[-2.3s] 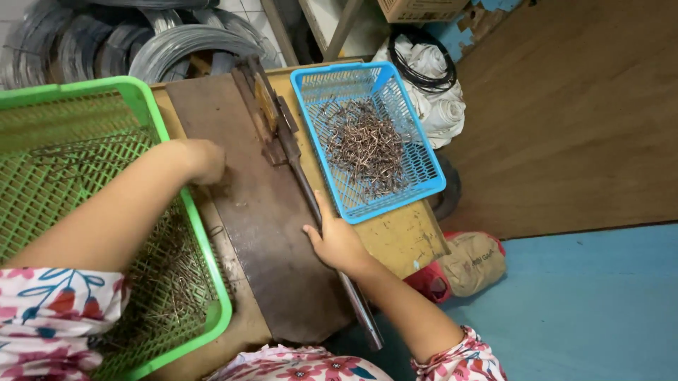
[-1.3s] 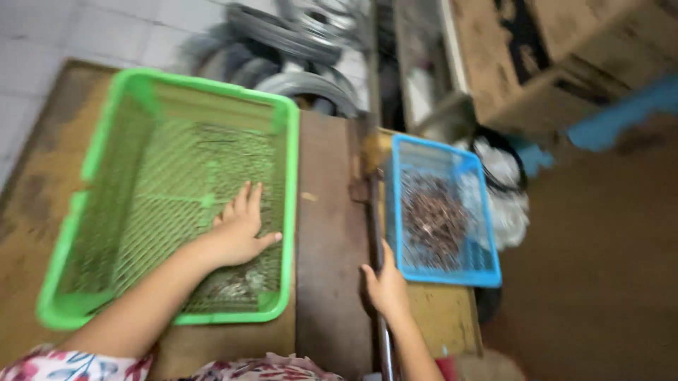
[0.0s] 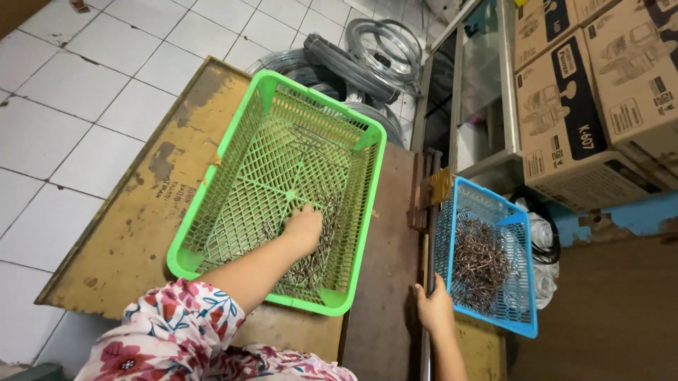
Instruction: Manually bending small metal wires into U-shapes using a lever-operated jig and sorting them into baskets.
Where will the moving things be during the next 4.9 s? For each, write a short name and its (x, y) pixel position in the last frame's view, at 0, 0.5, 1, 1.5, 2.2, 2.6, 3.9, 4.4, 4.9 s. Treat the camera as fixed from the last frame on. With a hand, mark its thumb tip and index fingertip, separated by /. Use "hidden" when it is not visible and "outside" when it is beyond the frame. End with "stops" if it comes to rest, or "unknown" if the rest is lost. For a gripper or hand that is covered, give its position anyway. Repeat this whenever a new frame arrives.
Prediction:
long metal jig lever: (429, 277) (429, 276) (427, 276) (423, 282) (448, 281) (445, 277) (432, 276) (425, 278) (423, 278)
small copper-colored wire piece: hidden hidden (322, 212) (391, 201) (405, 194) (408, 197) (434, 196) hidden hidden
left hand: (304, 236)/(316, 229) (303, 232)/(307, 223) (325, 216)/(316, 214) (385, 206)/(390, 201) (389, 197)/(393, 189) (396, 199)/(402, 192) (468, 251)/(481, 231) (463, 285)/(476, 261) (461, 287)/(475, 265)
right hand: (418, 284)/(434, 273) (417, 285)/(434, 274) (414, 283)/(431, 273) (413, 288)/(429, 275) (435, 286)/(453, 271) (435, 285)/(451, 270) (417, 287)/(431, 284) (419, 286)/(419, 298) (415, 289)/(415, 302)

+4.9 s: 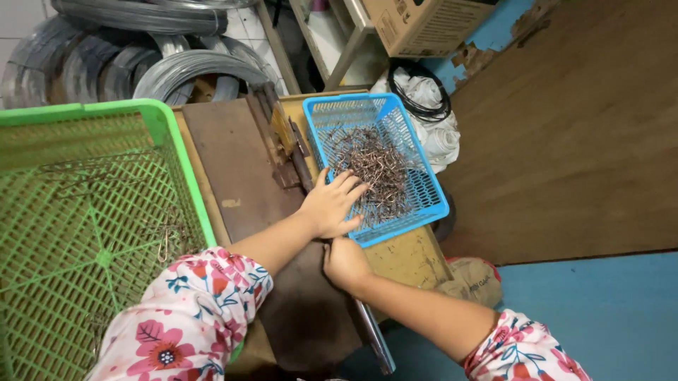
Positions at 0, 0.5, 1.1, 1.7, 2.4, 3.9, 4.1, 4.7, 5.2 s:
long metal jig lever: (325, 230) (329, 228) (326, 231) (326, 227) (328, 230) (340, 218) (340, 220) (336, 224) (334, 222)
left hand: (361, 218)/(365, 187) (362, 220)/(366, 188) (269, 156)/(268, 150) (258, 156)/(266, 155) (233, 212)/(228, 213) (160, 286)/(149, 254) (153, 290)/(144, 261) (166, 297)/(173, 287) (143, 257)/(151, 244)
right hand: (325, 243)/(334, 252) (326, 244)/(334, 248) (327, 254)/(333, 217) (324, 257)/(331, 213) (321, 255)/(333, 218) (330, 236)/(339, 208) (330, 236)/(339, 208) (327, 238)/(338, 212) (324, 239)/(337, 215)

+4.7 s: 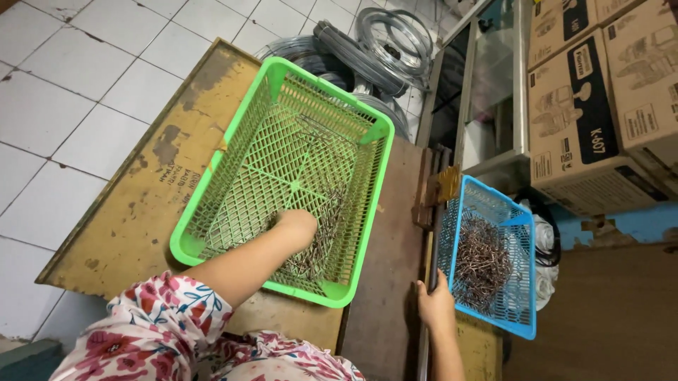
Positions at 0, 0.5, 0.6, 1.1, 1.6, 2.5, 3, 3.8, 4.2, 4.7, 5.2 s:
long metal jig lever: (433, 277) (432, 274) (432, 274) (431, 275) (446, 271) (451, 266) (443, 266) (432, 273) (427, 275) (426, 273) (438, 272)
small copper-colored wire piece: hidden (334, 198) (326, 189) (361, 172) (400, 183) (415, 194) (425, 196) (438, 200) (438, 200) (438, 200) hidden
left hand: (294, 238)/(298, 236) (335, 200)/(335, 197) (325, 180)/(330, 180) (353, 188)/(349, 176) (384, 183)/(387, 179) (408, 196)/(412, 190) (413, 198)/(416, 194) (479, 283)/(484, 257) (469, 285)/(484, 263) (463, 285)/(479, 262) (411, 219)/(407, 194)
right hand: (421, 282)/(438, 270) (418, 281)/(436, 271) (418, 281)/(435, 270) (416, 283)/(438, 260) (433, 285)/(452, 259) (442, 281)/(460, 260) (433, 284)/(451, 260) (419, 282)/(425, 287) (413, 287)/(416, 298) (413, 285)/(415, 296) (428, 288)/(452, 263)

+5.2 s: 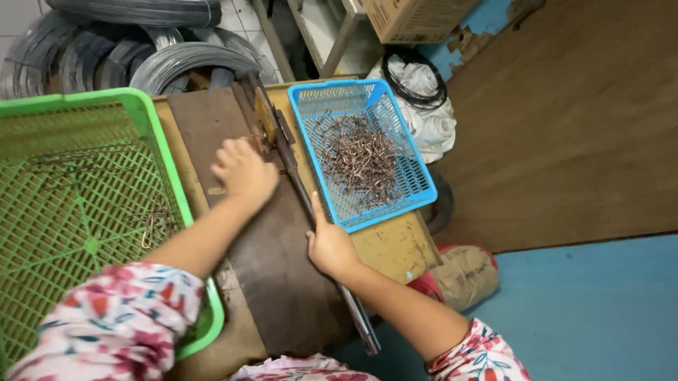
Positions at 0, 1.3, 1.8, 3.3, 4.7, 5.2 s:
long metal jig lever: (309, 212) (313, 214) (312, 214) (327, 205) stops
small copper-colored wire piece: hidden hidden hidden (107, 216) (265, 138) (273, 140)
left hand: (267, 168)/(243, 146) (258, 178)/(247, 182) (216, 210)/(176, 166) (73, 211)/(93, 210) (254, 145)/(253, 142) (266, 141)/(267, 138)
right hand: (308, 235)/(318, 192) (305, 237)/(318, 195) (306, 235)/(317, 198) (314, 220)/(326, 192) (316, 238)/(329, 196) (322, 235)/(329, 196)

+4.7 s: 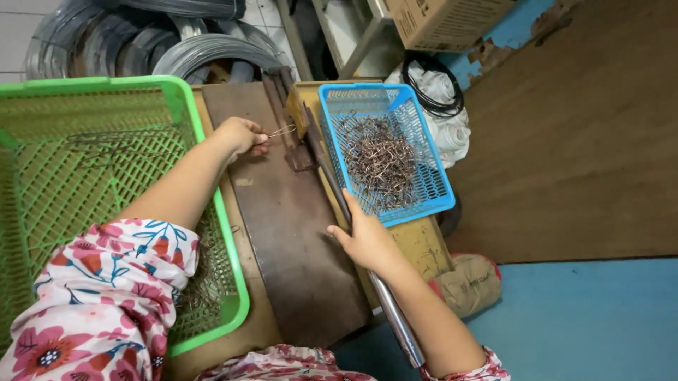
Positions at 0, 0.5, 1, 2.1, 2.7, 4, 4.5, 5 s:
small copper-colored wire piece: (280, 131) (287, 134) (293, 135) (298, 132) hidden (322, 146) hidden hidden
left hand: (268, 137)/(267, 134) (281, 134)/(282, 131) (286, 135)/(284, 130) (382, 200)/(382, 168) (290, 147)/(280, 115) (317, 146)/(308, 164) (214, 143)/(183, 118) (164, 306)/(115, 265)
right hand: (329, 232)/(344, 192) (336, 229)/(344, 191) (329, 230)/(337, 192) (333, 224)/(344, 232) (333, 228)/(337, 189) (330, 233)/(338, 190) (329, 234)/(336, 191) (334, 225)/(341, 185)

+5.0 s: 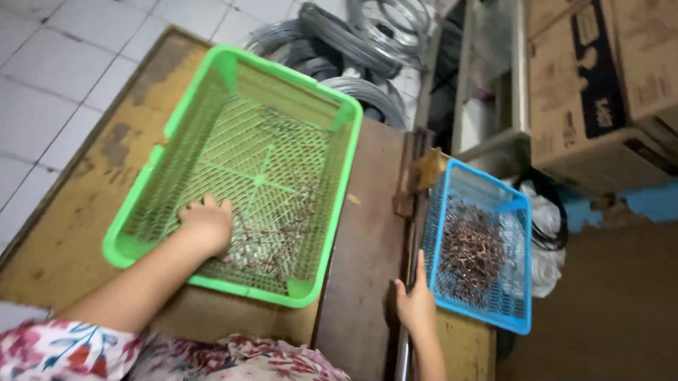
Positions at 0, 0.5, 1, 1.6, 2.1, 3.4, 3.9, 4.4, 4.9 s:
long metal jig lever: (412, 267) (414, 270) (414, 266) (427, 270) (439, 261) (438, 259) (423, 262) (421, 272) (417, 274)
small copper-colored wire piece: hidden hidden (285, 199) (353, 170) (386, 165) (411, 185) (414, 186) (426, 188) (426, 188)
left hand: (232, 261)/(221, 209) (228, 258)/(224, 244) (285, 187)/(287, 198) (359, 175)/(361, 179) (365, 181)/(370, 172) (401, 192)/(406, 186) (400, 192)/(405, 184) (474, 276)/(474, 242) (464, 281)/(474, 250)
right hand: (398, 282)/(423, 250) (400, 280)/(424, 248) (400, 282)/(424, 250) (410, 288)/(432, 252) (423, 284)/(444, 244) (425, 281)/(444, 246) (411, 281)/(432, 249) (405, 279)/(417, 278) (402, 280)/(408, 287)

